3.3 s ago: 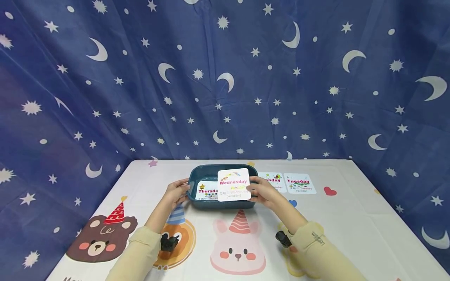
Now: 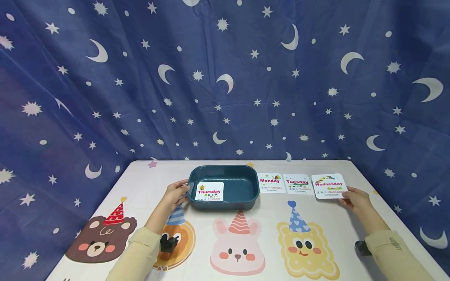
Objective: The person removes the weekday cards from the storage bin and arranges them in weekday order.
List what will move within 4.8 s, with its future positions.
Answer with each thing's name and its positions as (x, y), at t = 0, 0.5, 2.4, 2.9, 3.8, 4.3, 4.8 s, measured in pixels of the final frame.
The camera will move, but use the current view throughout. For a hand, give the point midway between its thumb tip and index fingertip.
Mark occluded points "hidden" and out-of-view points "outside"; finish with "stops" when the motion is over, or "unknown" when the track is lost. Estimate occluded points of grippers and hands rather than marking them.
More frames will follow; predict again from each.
right hand: (344, 192) (345, 189) (343, 188) (329, 183) (287, 175) (260, 174) (243, 176)

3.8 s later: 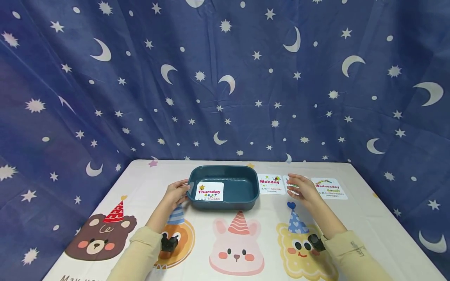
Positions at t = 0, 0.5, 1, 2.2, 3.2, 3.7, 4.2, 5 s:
white Thursday card: (210, 192) (210, 192) (210, 192) (210, 192) (207, 191) (209, 191) (210, 190) (217, 182)
right hand: (287, 176) (260, 174) (243, 176) (228, 185) (221, 189) (219, 192) (221, 190) (227, 179)

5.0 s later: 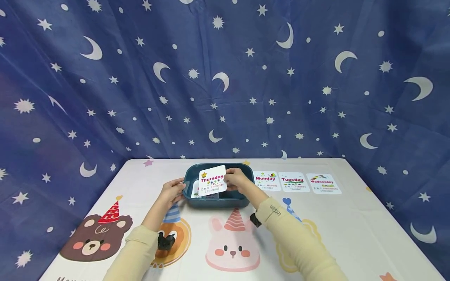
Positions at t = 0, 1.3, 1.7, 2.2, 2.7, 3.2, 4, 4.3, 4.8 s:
white Thursday card: (212, 180) (231, 183) (246, 189) (260, 193) (272, 200) (270, 203) (271, 206) stops
right hand: (222, 177) (246, 180) (260, 186) (274, 191) (285, 198) (282, 203) (282, 206) (282, 206) (284, 202)

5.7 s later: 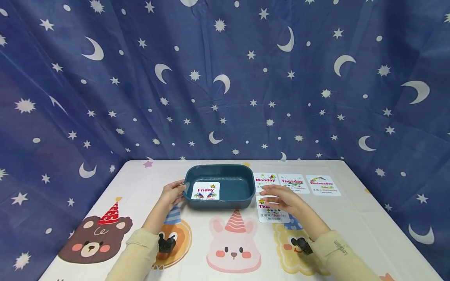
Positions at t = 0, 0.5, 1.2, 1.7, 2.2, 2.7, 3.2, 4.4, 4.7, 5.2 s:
white Friday card: (205, 191) (205, 191) (205, 191) (205, 191) (205, 191) (203, 190) (203, 189) (208, 187) (210, 185) (215, 182)
right hand: (263, 189) (247, 184) (233, 179) (224, 185) (220, 186) (218, 186) (214, 186) (219, 186) (220, 184) (224, 180)

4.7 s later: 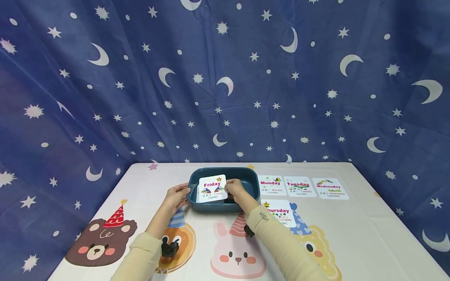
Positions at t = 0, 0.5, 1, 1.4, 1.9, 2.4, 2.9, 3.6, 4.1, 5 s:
white Friday card: (213, 188) (219, 185) (225, 181) (232, 180) (244, 183) (269, 194) (292, 203) (311, 209) (311, 211) (308, 213)
right hand: (224, 187) (228, 183) (234, 178) (242, 177) (256, 182) (281, 191) (303, 202) (322, 209) stops

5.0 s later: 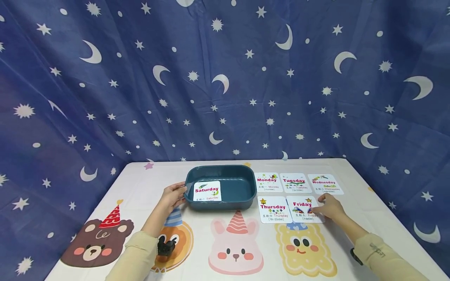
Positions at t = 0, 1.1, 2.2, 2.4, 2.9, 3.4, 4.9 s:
right hand: (316, 206) (315, 199) (277, 184) (269, 183) (249, 177) (237, 176) (223, 185)

